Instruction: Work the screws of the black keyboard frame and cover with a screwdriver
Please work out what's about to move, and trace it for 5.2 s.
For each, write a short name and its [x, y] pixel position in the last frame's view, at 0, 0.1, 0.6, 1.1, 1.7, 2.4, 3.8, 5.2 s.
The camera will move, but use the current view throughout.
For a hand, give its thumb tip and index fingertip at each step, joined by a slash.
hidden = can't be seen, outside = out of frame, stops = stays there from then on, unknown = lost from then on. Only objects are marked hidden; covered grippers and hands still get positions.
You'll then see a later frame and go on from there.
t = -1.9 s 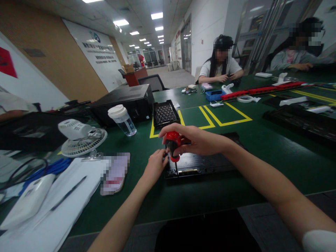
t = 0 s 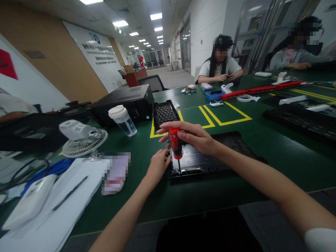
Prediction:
right hand: [181, 136]/[163, 127] [180, 136]/[163, 127] [178, 142]/[164, 132] [175, 143]/[163, 133] [172, 152]/[167, 135] [168, 145]/[174, 135] [176, 136]/[166, 132] [174, 147]/[175, 135]

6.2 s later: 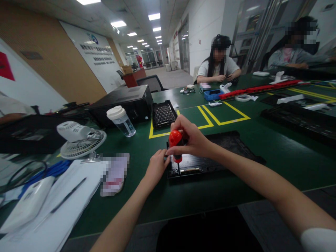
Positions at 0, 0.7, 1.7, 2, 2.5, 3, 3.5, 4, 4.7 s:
right hand: [167, 157]/[176, 136] [163, 159]/[170, 145] [169, 136]/[165, 143] [167, 139]/[165, 142] [167, 141]/[168, 140] [165, 143]/[170, 140] [165, 146]/[171, 140] [165, 148]/[173, 140] [164, 144]/[181, 139]

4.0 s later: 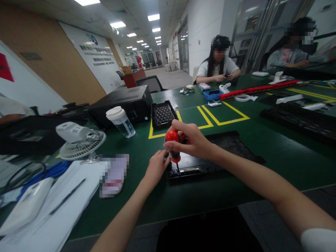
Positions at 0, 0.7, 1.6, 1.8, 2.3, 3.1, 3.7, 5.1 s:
right hand: [164, 149]/[172, 140] [163, 144]/[180, 139] [160, 151]/[179, 140] [162, 150]/[164, 134] [163, 146]/[164, 140] [176, 129]/[166, 137] [173, 130]/[162, 136] [168, 139]/[166, 135]

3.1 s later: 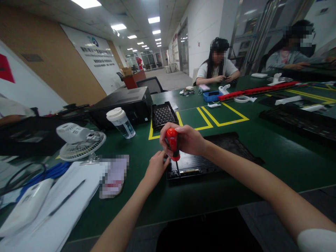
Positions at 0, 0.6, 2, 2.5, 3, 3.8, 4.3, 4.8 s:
right hand: [176, 130]/[165, 138] [173, 131]/[161, 137] [168, 140]/[165, 136] [167, 144]/[169, 136] [166, 146]/[174, 134] [159, 149]/[174, 136] [155, 150]/[171, 137] [155, 149]/[161, 136]

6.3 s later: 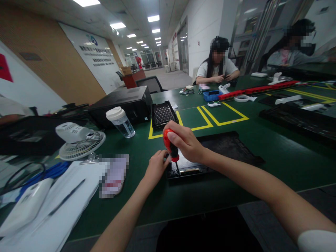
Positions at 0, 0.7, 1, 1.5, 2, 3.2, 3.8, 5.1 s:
right hand: [167, 134]/[168, 142] [165, 138]/[173, 141] [163, 140]/[173, 141] [159, 144]/[175, 139] [159, 143]/[178, 139] [168, 152]/[159, 145] [175, 132]/[162, 134] [171, 148]/[166, 138]

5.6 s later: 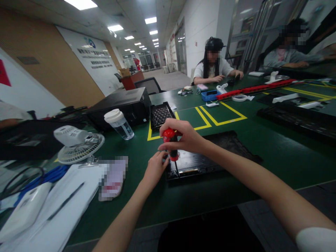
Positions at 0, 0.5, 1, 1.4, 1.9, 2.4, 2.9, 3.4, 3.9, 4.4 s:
right hand: [159, 152]/[163, 138] [153, 149]/[165, 137] [154, 142]/[168, 138] [167, 136]/[167, 139] [167, 137]/[168, 137] [173, 142]/[171, 135] [169, 143]/[159, 135] [167, 147]/[159, 135] [163, 147]/[161, 138] [158, 152]/[169, 139]

